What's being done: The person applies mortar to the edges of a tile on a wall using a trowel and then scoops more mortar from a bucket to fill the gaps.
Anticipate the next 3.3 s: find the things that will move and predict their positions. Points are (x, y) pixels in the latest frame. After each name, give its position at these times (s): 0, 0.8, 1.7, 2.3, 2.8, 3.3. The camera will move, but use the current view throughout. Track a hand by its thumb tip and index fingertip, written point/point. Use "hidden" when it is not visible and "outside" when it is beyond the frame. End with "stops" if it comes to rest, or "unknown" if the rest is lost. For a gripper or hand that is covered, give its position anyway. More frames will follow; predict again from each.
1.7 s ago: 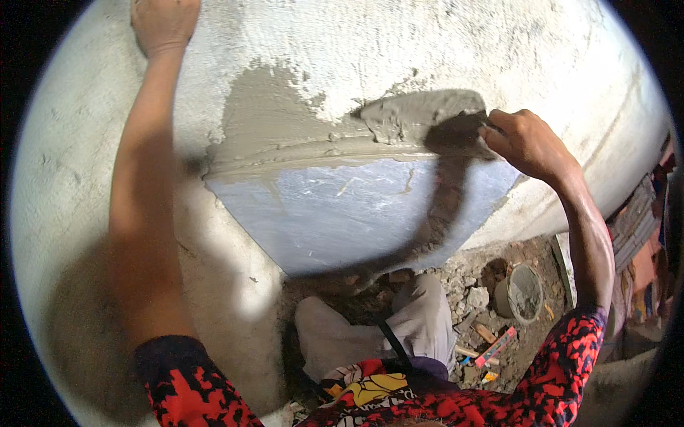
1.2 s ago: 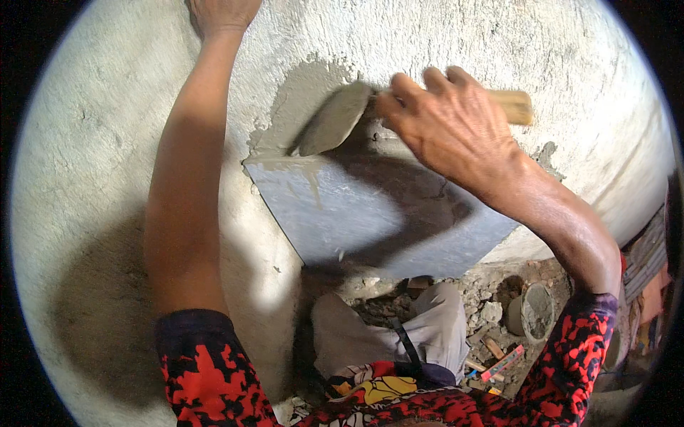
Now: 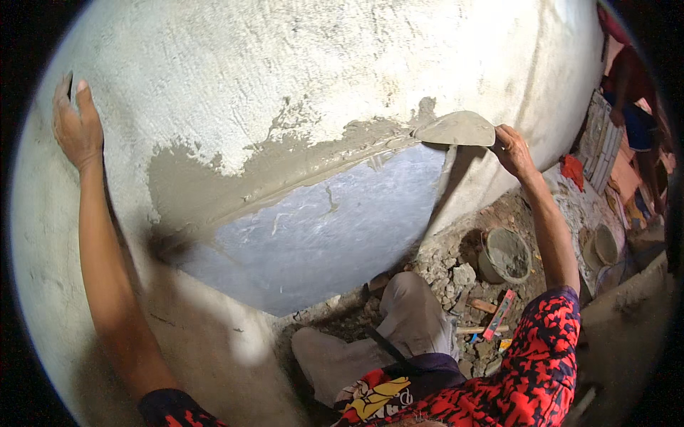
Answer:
mortar trowel with wooden handle: (467, 130) (458, 135) (449, 169) (445, 185) (437, 164) (434, 258)
right hand: (489, 143)/(489, 133) (482, 152)/(487, 142) (436, 200)/(436, 210) (431, 215)/(431, 215) (437, 202)/(439, 203) (437, 281)/(439, 276)

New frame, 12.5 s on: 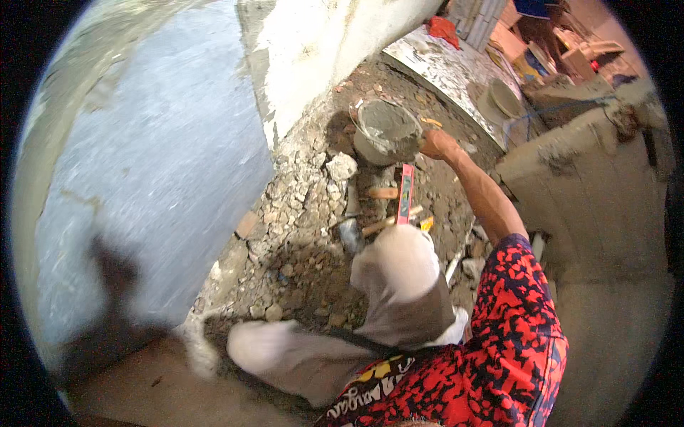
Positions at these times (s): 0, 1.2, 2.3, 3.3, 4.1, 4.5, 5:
mortar trowel with wooden handle: (402, 146) (413, 152) (426, 145) (313, 131) (304, 85) (291, 120) (263, 106)
gray mortar bucket with wire handle: (385, 132) (397, 147) (391, 132) stops
right hand: (422, 141)/(427, 138) (444, 166)/(429, 156) (436, 178)/(436, 167) (343, 146)/(343, 134) (351, 87)/(349, 80) (332, 109)/(322, 102) (304, 87)/(307, 79)

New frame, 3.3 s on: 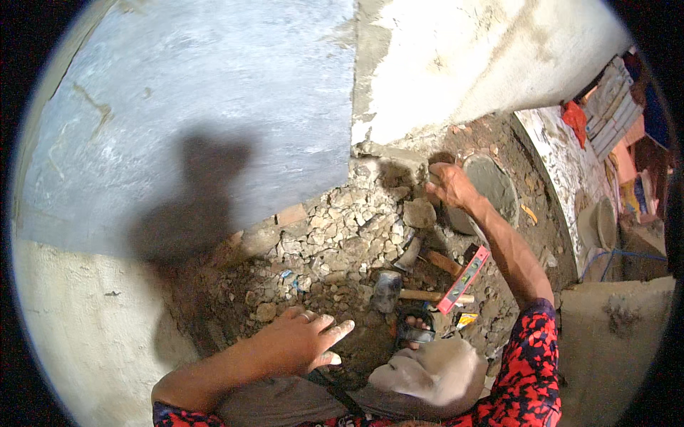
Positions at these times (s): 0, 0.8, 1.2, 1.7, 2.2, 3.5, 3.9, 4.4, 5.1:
mortar trowel with wooden handle: (407, 157) (418, 96) (392, 133) (373, 104) (431, 153) (401, 142) (388, 118) (383, 190) (368, 204)
left hand: (336, 362)/(348, 323) (325, 381)/(336, 341) (329, 382)/(341, 342) (320, 386)/(332, 345) (326, 377)/(339, 335) (325, 386)/(342, 345) (323, 388)/(339, 345) (321, 368)/(331, 331) (316, 343)/(325, 307)
right hand: (429, 186)/(434, 174) (460, 117)/(461, 110) (435, 138)/(428, 129) (417, 103)/(422, 98) (474, 163)/(464, 146) (444, 132)/(435, 126) (440, 114)/(429, 104) (381, 225)/(374, 227) (377, 239)/(379, 238)

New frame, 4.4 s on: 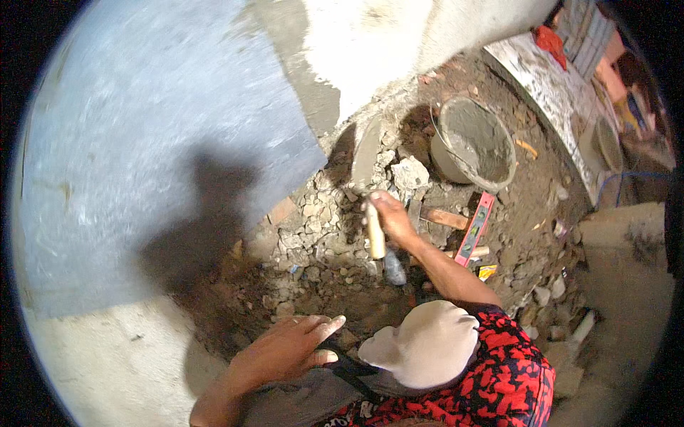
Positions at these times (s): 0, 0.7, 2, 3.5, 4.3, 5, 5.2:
mortar trowel with wooden handle: (366, 161) (353, 179) (313, 136) (368, 128) (336, 45) (407, 134) (379, 171)
left hand: (337, 359)/(340, 320) (330, 334)/(332, 296) (332, 344)/(331, 305) (332, 352)/(337, 312) (337, 370)/(340, 327) (341, 356)/(346, 314) (337, 347)/(339, 308)
right hand: (373, 197)/(366, 201) (372, 213)/(375, 211) (315, 171)/(324, 158) (394, 166)/(401, 159) (379, 31)/(394, 27) (435, 159)/(435, 142) (401, 207)/(409, 195)

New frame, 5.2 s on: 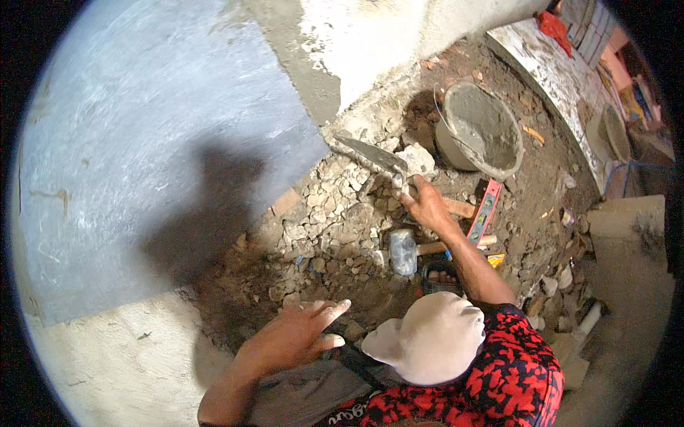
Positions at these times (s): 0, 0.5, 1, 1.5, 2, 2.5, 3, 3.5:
mortar trowel with wooden handle: (381, 161) (496, 133) (486, 116) (499, 129) (441, 113) (333, 71) (387, 105) (318, 107)
left hand: (342, 342)/(343, 302) (348, 322)/(351, 283) (367, 330)/(372, 291) (368, 331)/(371, 287) (359, 329)/(361, 290) (358, 348)/(362, 303) (357, 347)/(361, 303) (359, 359)/(365, 312)
right hand: (404, 197)/(412, 185) (529, 172)/(533, 152) (502, 129)/(491, 121) (523, 160)/(524, 137) (477, 141)/(478, 123) (376, 58)/(376, 49) (434, 105)/(423, 91) (362, 82)/(349, 81)

